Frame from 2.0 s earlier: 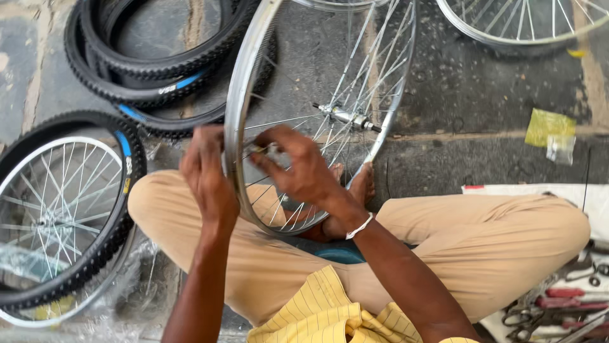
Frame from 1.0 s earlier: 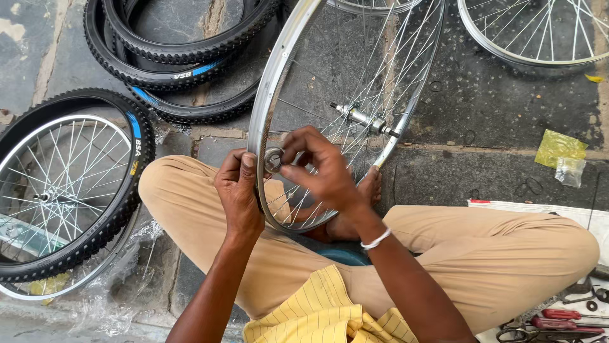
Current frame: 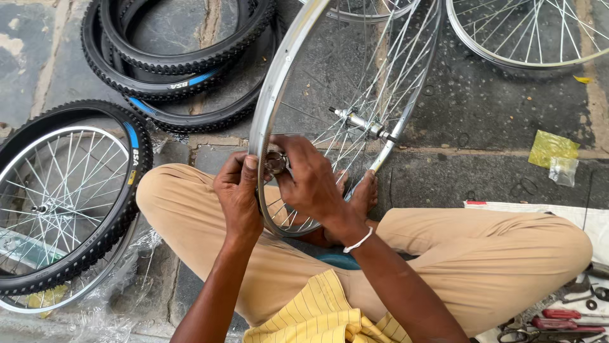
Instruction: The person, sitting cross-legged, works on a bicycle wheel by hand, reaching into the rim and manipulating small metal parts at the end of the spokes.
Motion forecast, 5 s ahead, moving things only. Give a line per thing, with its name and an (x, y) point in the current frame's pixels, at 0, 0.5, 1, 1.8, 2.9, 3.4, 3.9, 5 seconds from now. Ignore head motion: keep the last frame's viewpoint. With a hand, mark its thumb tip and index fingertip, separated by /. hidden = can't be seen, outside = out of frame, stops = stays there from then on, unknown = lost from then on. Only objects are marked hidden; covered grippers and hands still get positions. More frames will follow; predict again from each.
left hand: (252, 161)/(262, 161) (255, 160)/(263, 144) (239, 138)/(248, 161) (242, 165)/(248, 165) (246, 162)/(251, 157) (249, 161)/(263, 155) (237, 151)/(262, 149) (247, 163)/(254, 156)
right hand: (275, 166)/(274, 140) (278, 160)/(283, 143) (284, 175)/(287, 164) (263, 177)/(264, 138) (270, 171)/(279, 158) (267, 175)/(278, 161) (274, 170)/(280, 157) (268, 174)/(275, 140)

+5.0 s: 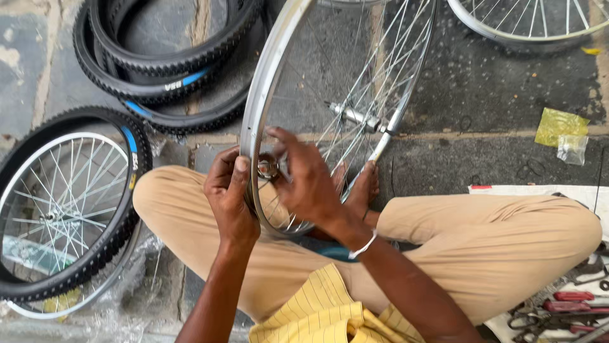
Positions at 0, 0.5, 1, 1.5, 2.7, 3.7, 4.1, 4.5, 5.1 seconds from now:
silver spoked bicycle wheel without tire: (352, 114) (353, 117) (357, 118) (358, 118) (353, 121) (353, 121) (356, 119) (342, 129) (356, 116)
small round metal spoke key: (267, 168) (269, 164) (272, 163) (275, 159) (259, 164) (260, 163) (270, 162) (293, 146) (273, 167)
left hand: (240, 164)/(248, 156) (244, 162)/(254, 160) (243, 158)/(255, 160) (250, 161)/(267, 154) (234, 163)/(245, 167) (237, 160)/(247, 166) (241, 164)/(246, 165) (229, 129)/(253, 157) (249, 170)/(257, 157)
right hand: (263, 173)/(268, 138) (283, 177)/(281, 159) (272, 176)/(271, 138) (274, 179)/(282, 169) (259, 185)/(258, 160) (268, 182)/(264, 157) (266, 175)/(264, 151) (286, 155)/(296, 137) (274, 173)/(276, 147)

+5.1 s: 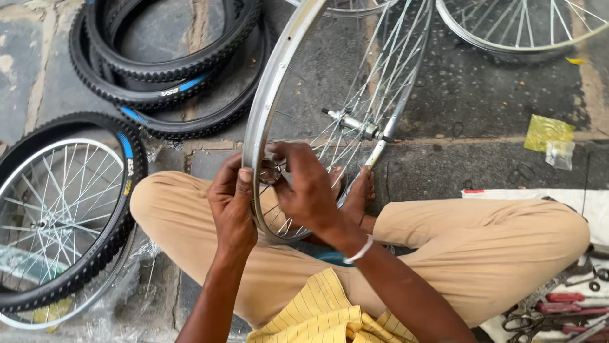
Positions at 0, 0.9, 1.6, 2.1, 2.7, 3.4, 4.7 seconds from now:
left hand: (246, 174)/(253, 161) (244, 165)/(254, 157) (256, 170)/(270, 163) (252, 160)/(259, 153) (252, 161)/(259, 155) (243, 158)/(251, 170) (241, 170)/(254, 156)
right hand: (270, 178)/(272, 152) (274, 178)/(274, 161) (273, 175)/(283, 166) (274, 175)/(285, 168) (272, 165)/(279, 150) (276, 177)/(269, 147) (261, 176)/(273, 162)

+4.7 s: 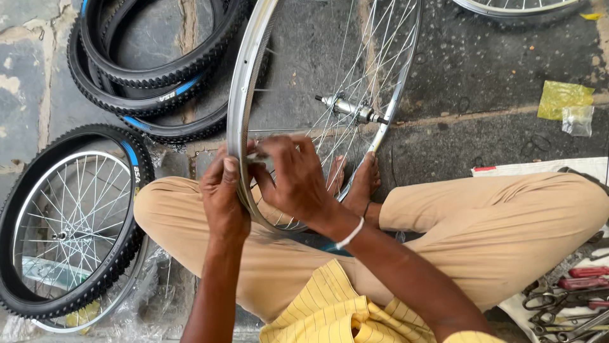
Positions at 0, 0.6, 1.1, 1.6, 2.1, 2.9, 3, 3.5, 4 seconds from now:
small round metal spoke key: (255, 155) (252, 148) (256, 152) (268, 145) (259, 167) (264, 167) (260, 165) (265, 165) (260, 162)
left hand: (231, 166)/(246, 150) (229, 159)/(245, 147) (230, 153)/(242, 152) (185, 140)/(240, 147) (234, 163)/(244, 168) (237, 160)/(249, 160) (234, 160)/(249, 165) (238, 159)/(250, 162) (241, 160)/(251, 157)
right hand: (254, 170)/(262, 155) (253, 163)/(260, 146) (257, 164)/(270, 156) (268, 160)/(273, 148) (267, 176)/(265, 157) (266, 176)/(258, 145) (271, 184)/(264, 158) (266, 178)/(259, 142) (269, 173)/(272, 161)

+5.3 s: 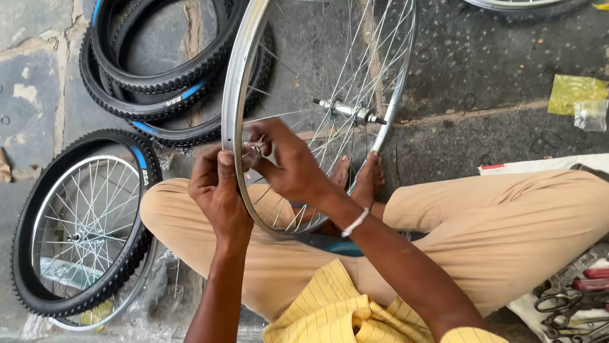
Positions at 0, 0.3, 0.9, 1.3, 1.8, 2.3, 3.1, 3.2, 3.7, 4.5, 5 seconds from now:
silver spoked bicycle wheel without tire: (343, 109) (343, 110) (339, 109) (342, 110) (339, 108) (338, 111) (336, 111) (335, 113) (336, 112) (340, 109) (334, 120)
small round metal spoke key: (256, 150) (253, 152) (248, 150) (251, 152) (251, 148) (261, 168) (266, 165) (261, 167) (269, 165) (270, 158) (282, 152)
left hand: (226, 156)/(234, 154) (224, 155)/(234, 153) (221, 152)/(230, 152) (225, 160)/(233, 148) (221, 145)/(240, 147) (235, 165)/(249, 171) (240, 165)/(250, 163) (238, 162)/(250, 163) (242, 166)/(249, 161) (249, 158)/(254, 156) (233, 145)/(253, 171)
right hand: (250, 168)/(253, 135) (249, 164)/(249, 135) (248, 163)/(246, 133) (251, 158)/(255, 139) (250, 169)/(255, 150) (273, 180)/(264, 155) (264, 174)/(258, 149) (273, 185)/(267, 160) (267, 173)/(264, 143) (266, 164)/(272, 149) (276, 167)/(285, 140)

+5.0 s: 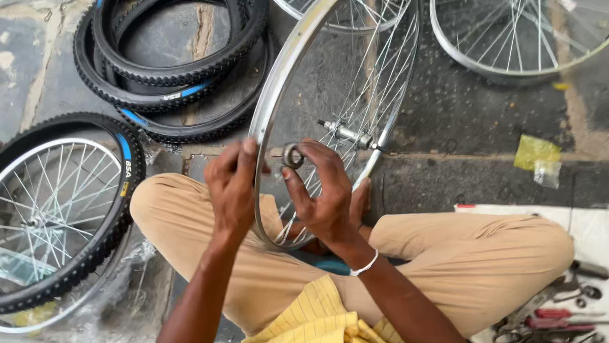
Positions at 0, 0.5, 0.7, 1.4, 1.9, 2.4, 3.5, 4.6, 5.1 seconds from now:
silver spoked bicycle wheel without tire: (345, 132) (353, 125) (352, 125) (354, 124) (356, 126) (359, 120) (349, 123) (354, 122) (356, 120)
small round metal spoke key: (294, 155) (264, 166) (262, 166) (268, 162) (273, 166) (275, 161) (269, 166) (283, 158) (289, 160)
left hand: (247, 143)/(259, 170) (240, 166)/(247, 166) (235, 165)/(244, 168) (244, 164)/(249, 160) (247, 166)/(256, 155) (252, 161)/(256, 154) (245, 164)/(254, 170) (261, 155)/(269, 175) (266, 158)/(277, 161)
right hand: (286, 169)/(299, 145) (263, 179)/(269, 156) (258, 183)/(257, 154) (265, 175)/(276, 169) (268, 169)/(279, 154) (270, 175)/(283, 154) (270, 187)/(268, 148) (277, 161)/(289, 146) (284, 174)/(296, 165)

